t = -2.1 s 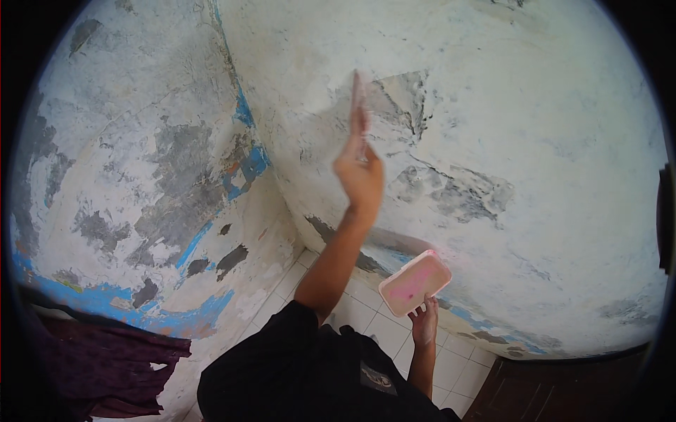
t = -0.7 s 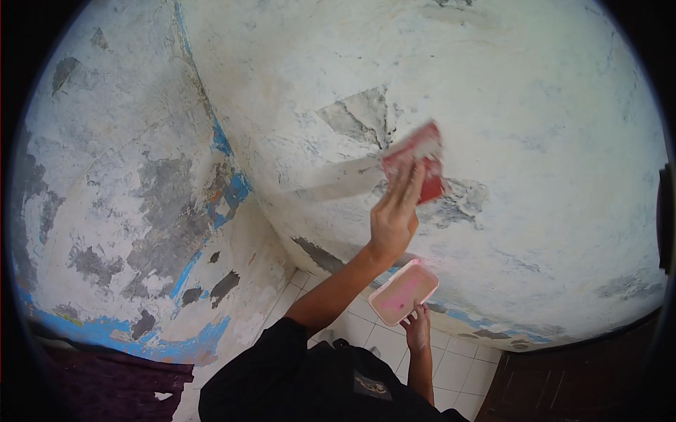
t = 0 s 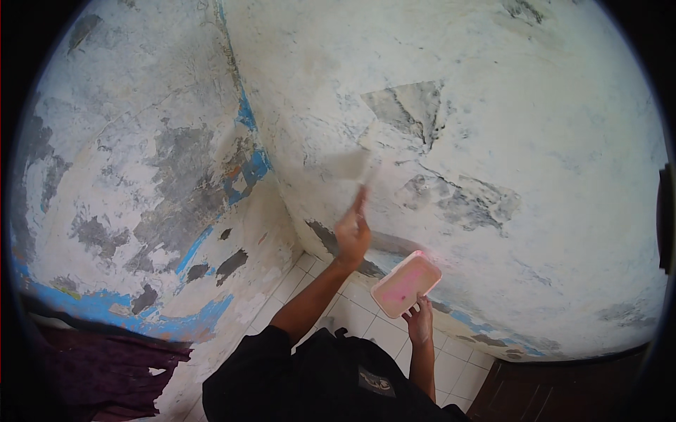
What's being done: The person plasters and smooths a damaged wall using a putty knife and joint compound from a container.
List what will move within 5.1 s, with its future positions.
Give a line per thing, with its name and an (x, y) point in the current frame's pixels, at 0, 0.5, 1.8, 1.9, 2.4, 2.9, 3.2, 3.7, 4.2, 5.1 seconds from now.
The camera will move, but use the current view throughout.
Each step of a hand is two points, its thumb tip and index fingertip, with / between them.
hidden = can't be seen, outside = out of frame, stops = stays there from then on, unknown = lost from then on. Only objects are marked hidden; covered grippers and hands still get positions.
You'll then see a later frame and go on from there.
red plastic putty scraper: (364, 188) (391, 201) (381, 272) (381, 272) (385, 275) (387, 265) (396, 270) (405, 276) (389, 270) (383, 269)
pink rectangular compound container: (406, 284) (398, 285) (394, 276) (392, 276) (389, 273) (388, 273) (383, 273) (387, 270) (394, 273) (386, 276)
left hand: (362, 213)/(364, 189) (378, 227)/(382, 209) (369, 280)/(366, 277) (370, 281)/(369, 272) (377, 284)/(376, 276) (378, 276)/(376, 272) (389, 273)/(385, 273) (400, 283)/(393, 286) (378, 276)/(379, 265) (370, 272)/(370, 265)
right hand: (422, 295)/(419, 292) (415, 296)/(411, 290) (406, 290)/(401, 280) (405, 289)/(400, 279) (403, 287)/(397, 276) (402, 287)/(393, 274) (401, 288)/(391, 274) (409, 288)/(397, 273) (408, 288)/(398, 275) (406, 286)/(394, 279)

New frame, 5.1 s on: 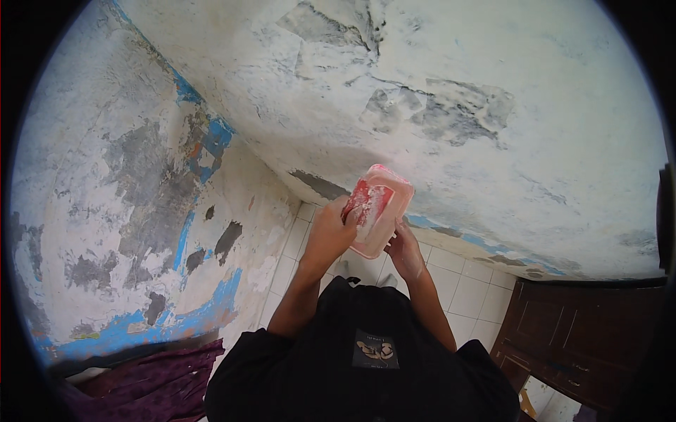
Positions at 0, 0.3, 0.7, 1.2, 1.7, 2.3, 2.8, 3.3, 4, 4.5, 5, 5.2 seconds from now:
pink rectangular compound container: (377, 211) (383, 204) (385, 201) (386, 200) (391, 202) (389, 213) (385, 214) (397, 215) (405, 217) (400, 213) (400, 218) (406, 222)
left hand: (355, 212)/(354, 204) (347, 203)/(352, 198) (349, 199)/(356, 187) unknown
right hand: (400, 219)/(387, 213) (406, 211)/(396, 206) (406, 210)/(393, 204) (405, 216)/(398, 202) (406, 217)/(398, 203) (407, 226)/(400, 214) (403, 231)/(396, 220) (413, 233)/(405, 223) (421, 237)/(413, 229) (419, 231)/(410, 224) (420, 233)/(411, 228) (426, 236)/(415, 232)

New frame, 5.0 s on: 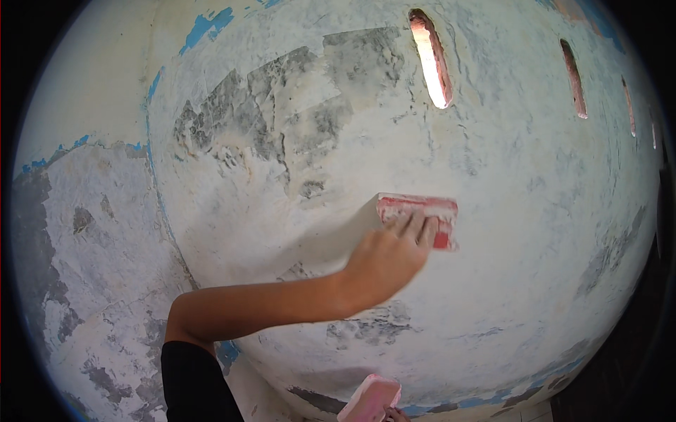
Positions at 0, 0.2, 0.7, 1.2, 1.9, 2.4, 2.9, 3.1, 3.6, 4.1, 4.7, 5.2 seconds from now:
red plastic putty scraper: (419, 218) (347, 63) (417, 155) (410, 263) (358, 349) (356, 401) (343, 407) (347, 412) (346, 416) (354, 417) (343, 405) (342, 395)
pink rectangular compound container: (370, 403) (376, 405) (394, 407) (410, 408) (407, 399) (378, 408) (362, 419) (360, 421) (349, 419) (351, 420) (361, 413) (363, 408)
left hand: (408, 243)/(439, 214) (331, 91)/(360, 56) (393, 185)/(414, 150) (397, 290)/(415, 261) (347, 357)/(350, 346) (349, 406)/(349, 400) (341, 409)/(337, 407) (342, 416)/(339, 413) (340, 418)/(335, 402) (348, 418)/(344, 417) (331, 407)/(333, 404) (333, 398)/(336, 397)
right hand: (387, 408)/(383, 409) (393, 409)/(388, 411) (412, 411)/(407, 410) (433, 406)/(420, 408) (427, 403)/(420, 395) (399, 408)/(393, 401) (381, 415)/(367, 416) (380, 416)/(368, 417) (368, 417)/(364, 415) (368, 418)/(371, 416) (379, 414)/(379, 410) (381, 410)/(388, 405)

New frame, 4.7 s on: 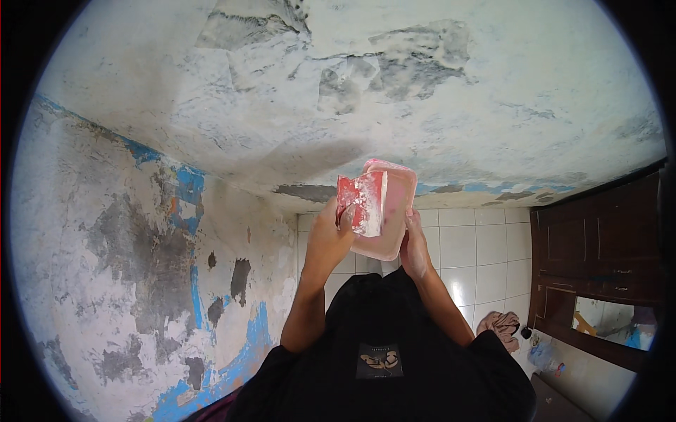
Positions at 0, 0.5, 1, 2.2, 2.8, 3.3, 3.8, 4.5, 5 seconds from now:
red plastic putty scraper: (362, 205) (361, 191) (380, 189) hidden hidden hidden hidden hidden hidden
pink rectangular compound container: (382, 210) (386, 202) (400, 196) (464, 177) (489, 181) (488, 193) (494, 197) (480, 199) (485, 201)
left hand: (349, 212)/(348, 206) (350, 199)/(352, 195) (361, 194)/(368, 185) unknown
right hand: (410, 210)/(402, 201) (416, 205)/(414, 194) (432, 200)/(421, 190) (492, 189)/(479, 180) (515, 193)/(500, 182) (512, 203)/(500, 192) (517, 208)/(500, 197) (504, 207)/(493, 197) (510, 209)/(494, 197)

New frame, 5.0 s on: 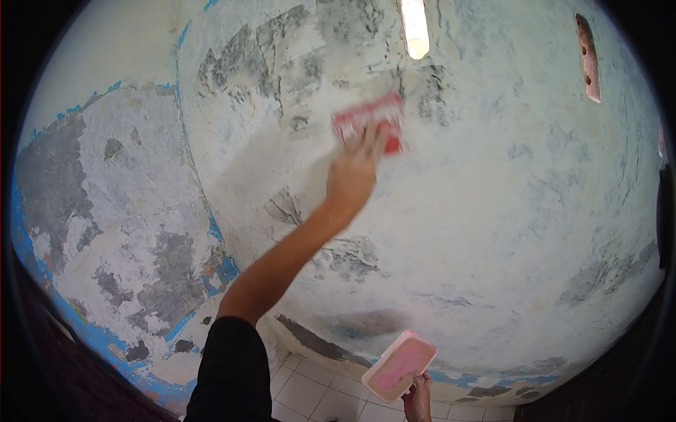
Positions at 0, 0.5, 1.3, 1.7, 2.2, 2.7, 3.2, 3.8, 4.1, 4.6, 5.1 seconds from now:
red plastic putty scraper: (370, 126) (294, 71) (376, 142) (315, 71) (396, 133) (394, 142) (403, 110) (397, 121) (360, 72) (396, 152) (383, 90)
pink rectangular compound container: (399, 366) (381, 355) (371, 351) (373, 356) (374, 359) (379, 360) (375, 357) stops
left hand: (365, 159)/(384, 128) (280, 87)/(294, 59) (371, 173)/(389, 144) (303, 97)/(323, 70) (374, 164)/(397, 127) (375, 156)/(405, 126) (392, 128)/(412, 100) (382, 143)/(419, 109) (357, 99)/(378, 65) (385, 185)/(408, 156) (378, 126)/(386, 88)
right hand: (416, 375)/(415, 368) (398, 363)/(396, 358) (387, 360)/(390, 354) (388, 366)/(391, 359) (392, 367)/(393, 362) (395, 369)/(395, 363) (392, 365)/(396, 359) (389, 367)/(393, 359) (389, 369)/(391, 365) (387, 367)/(394, 359) (389, 367)/(399, 359)

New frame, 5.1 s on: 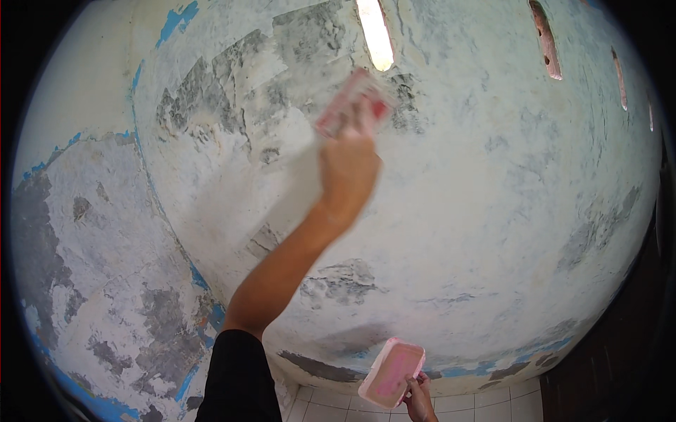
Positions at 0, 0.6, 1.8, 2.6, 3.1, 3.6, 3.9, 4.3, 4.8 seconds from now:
red plastic putty scraper: (356, 107) (425, 208) (392, 277) (379, 366) (372, 363) (389, 369) (388, 367) (379, 360) (375, 359)
pink rectangular compound container: (392, 373) (404, 371) (411, 363) (392, 370) (391, 374) (384, 374) (384, 374) (384, 374) (389, 371)
left hand: (356, 144)/(359, 104) (410, 240)/(441, 210) (372, 301)/(393, 278) (367, 374)/(367, 371) (365, 369)/(362, 368) (385, 378)/(381, 379) (384, 374)/(379, 375) (377, 369)/(372, 368) (369, 367)/(367, 363)
right hand: (411, 377)/(417, 367) (423, 375)/(425, 368) (430, 367)/(432, 361) (412, 370)/(411, 361) (413, 372)/(403, 366) (406, 375)/(395, 368) (405, 375)/(398, 370) (402, 376)/(396, 371) (409, 371)/(392, 365)

